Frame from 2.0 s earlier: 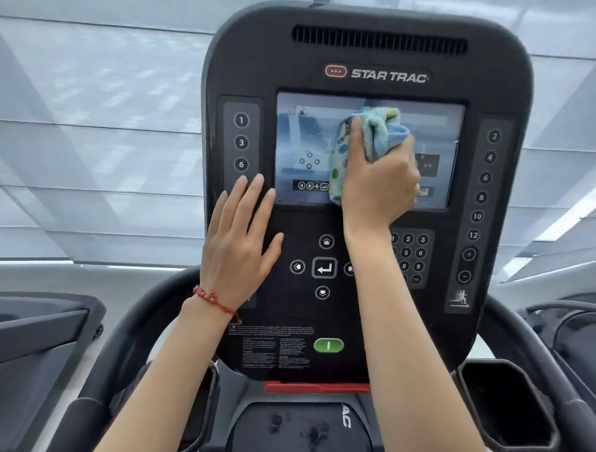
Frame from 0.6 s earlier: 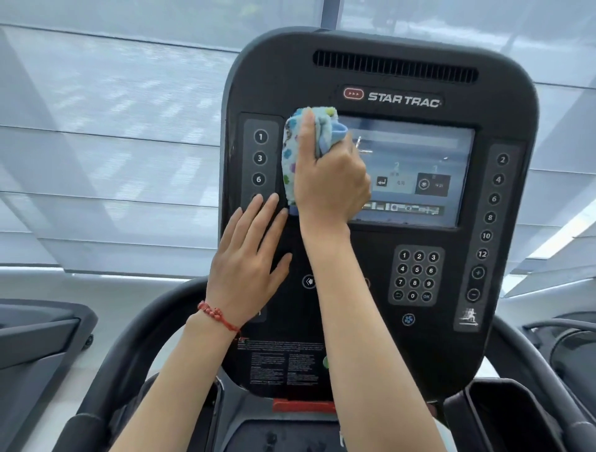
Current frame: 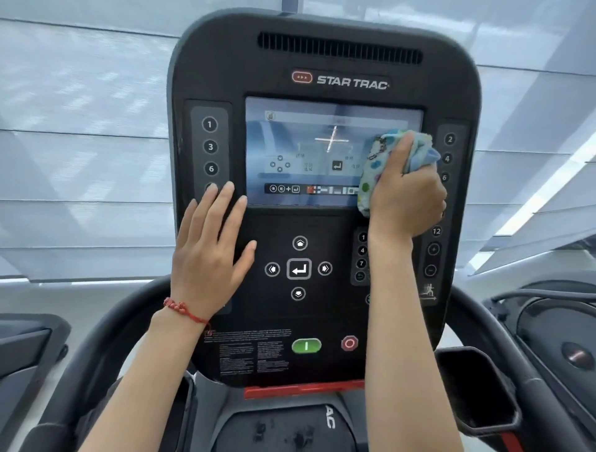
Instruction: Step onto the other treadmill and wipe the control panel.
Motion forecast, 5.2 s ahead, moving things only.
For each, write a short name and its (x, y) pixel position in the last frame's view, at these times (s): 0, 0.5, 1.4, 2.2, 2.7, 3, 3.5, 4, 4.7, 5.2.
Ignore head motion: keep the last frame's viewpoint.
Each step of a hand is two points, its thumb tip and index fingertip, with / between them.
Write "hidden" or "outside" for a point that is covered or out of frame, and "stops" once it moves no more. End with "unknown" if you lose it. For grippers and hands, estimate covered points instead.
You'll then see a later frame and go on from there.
light blue polka-dot towel: (391, 166) (264, 156) (422, 132) (277, 153) (210, 72) (199, 171) (233, 244) (305, 255) (328, 295) (246, 319)
left hand: (248, 230)/(237, 194) (248, 232)/(236, 196) (249, 232)/(235, 194) (221, 247)/(211, 211) (209, 268)/(200, 230) (205, 284)/(194, 247) (201, 304)/(193, 266) (201, 296)/(194, 260) (200, 323)/(196, 288) (200, 334)/(199, 297)
right hand: (410, 134)/(403, 167) (257, 126)/(279, 157) (438, 101)/(440, 127) (271, 121)/(290, 157) (182, 44)/(230, 64) (182, 152)/(223, 168) (224, 223)/(255, 241) (304, 231)/(316, 257) (332, 276)/(337, 294) (247, 300)/(267, 314)

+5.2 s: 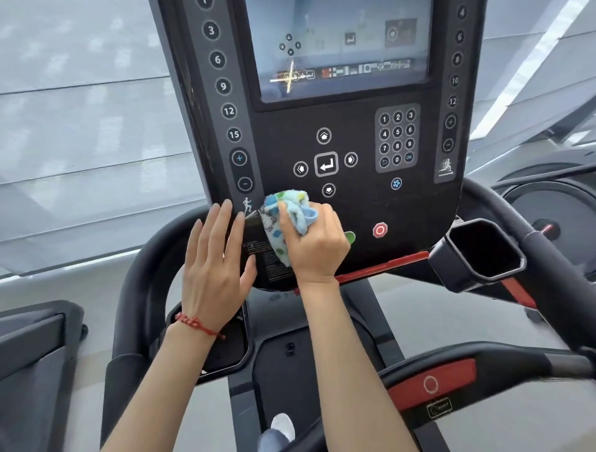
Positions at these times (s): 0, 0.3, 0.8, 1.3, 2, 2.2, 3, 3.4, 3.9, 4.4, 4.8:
light blue polka-dot towel: (287, 220) (410, 192) (348, 189) (459, 115) (458, 160) (402, 197) (460, 119) outside (468, 36) (451, 159) (483, 232)
left hand: (245, 246)/(235, 210) (272, 235)/(266, 200) (305, 208)/(296, 175) (313, 203)/(307, 169) (359, 190)/(353, 159) (364, 185)/(359, 154) (374, 161)/(370, 130) (377, 161)/(371, 129) (378, 161)/(373, 129) (387, 181)/(381, 146) (413, 222)/(414, 186)
right hand: (287, 198)/(304, 215) (420, 170)/(424, 193) (350, 161)/(357, 185) (481, 85)/(474, 112) (469, 137)/(467, 159) (411, 173)/(417, 192) (468, 93)/(463, 122) outside (473, 4)/(472, 41) (454, 135)/(459, 154) (496, 200)/(486, 221)

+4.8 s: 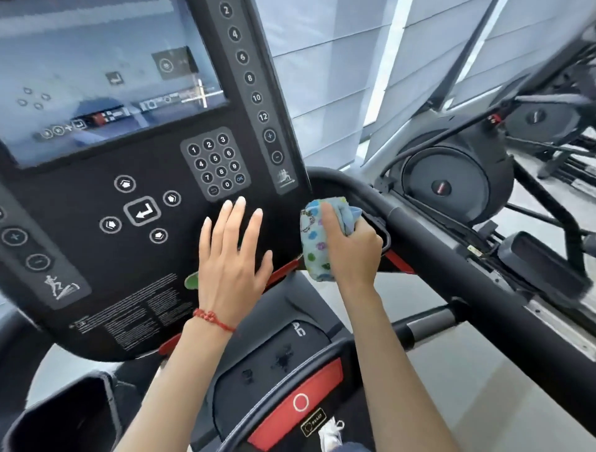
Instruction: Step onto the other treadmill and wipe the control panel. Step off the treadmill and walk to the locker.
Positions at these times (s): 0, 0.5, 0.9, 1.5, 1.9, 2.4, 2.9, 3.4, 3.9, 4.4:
light blue polka-dot towel: (326, 235) (497, 358) outside hidden hidden hidden hidden hidden hidden hidden
left hand: (263, 243)/(252, 208) (404, 317)/(403, 273) outside outside unknown
right hand: (326, 203)/(328, 223) (526, 320)/(507, 341) outside unknown

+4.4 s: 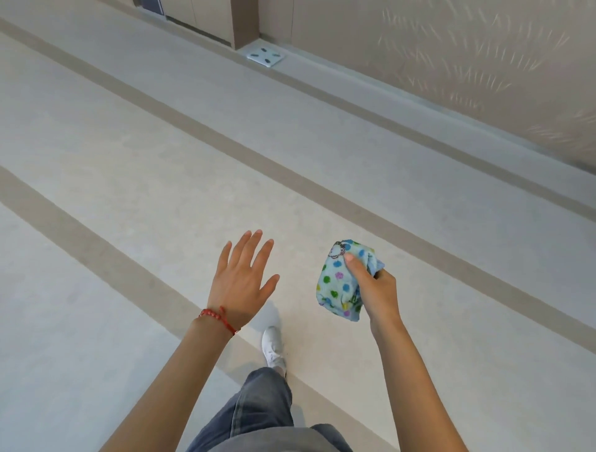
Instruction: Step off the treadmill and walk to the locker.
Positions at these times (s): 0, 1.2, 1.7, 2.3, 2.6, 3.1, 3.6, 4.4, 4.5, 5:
light blue polka-dot towel: (346, 279) (165, 83) (78, 48) (2, 4) outside outside outside outside outside outside
left hand: (275, 272)/(266, 248) (139, 105)/(120, 106) (40, 69)/(23, 71) outside outside outside outside outside outside outside
right hand: (346, 254)/(349, 256) (152, 72)/(157, 76) (65, 38)/(70, 42) outside outside outside outside outside outside outside

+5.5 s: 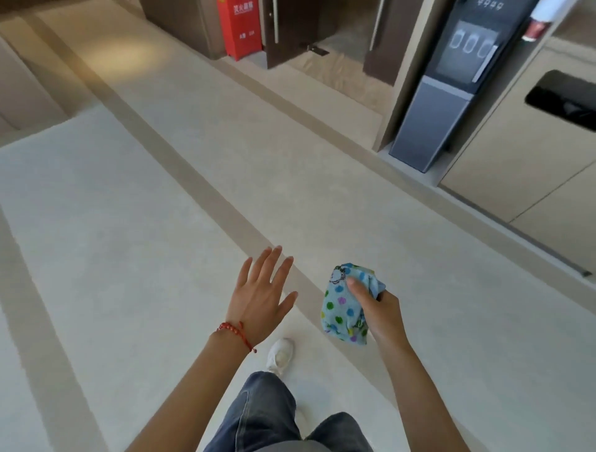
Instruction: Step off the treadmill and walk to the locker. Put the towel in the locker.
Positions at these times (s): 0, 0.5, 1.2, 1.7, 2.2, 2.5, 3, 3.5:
light blue polka-dot towel: (349, 301) (417, 223) (533, 149) (589, 104) outside outside outside outside
left hand: (295, 289)/(286, 264) (376, 186)/(374, 177) (496, 126)/(480, 129) (558, 83)/(540, 89) outside/(590, 58) outside outside outside
right hand: (347, 277)/(350, 280) (427, 206)/(430, 209) (543, 137)/(545, 139) outside outside outside outside outside

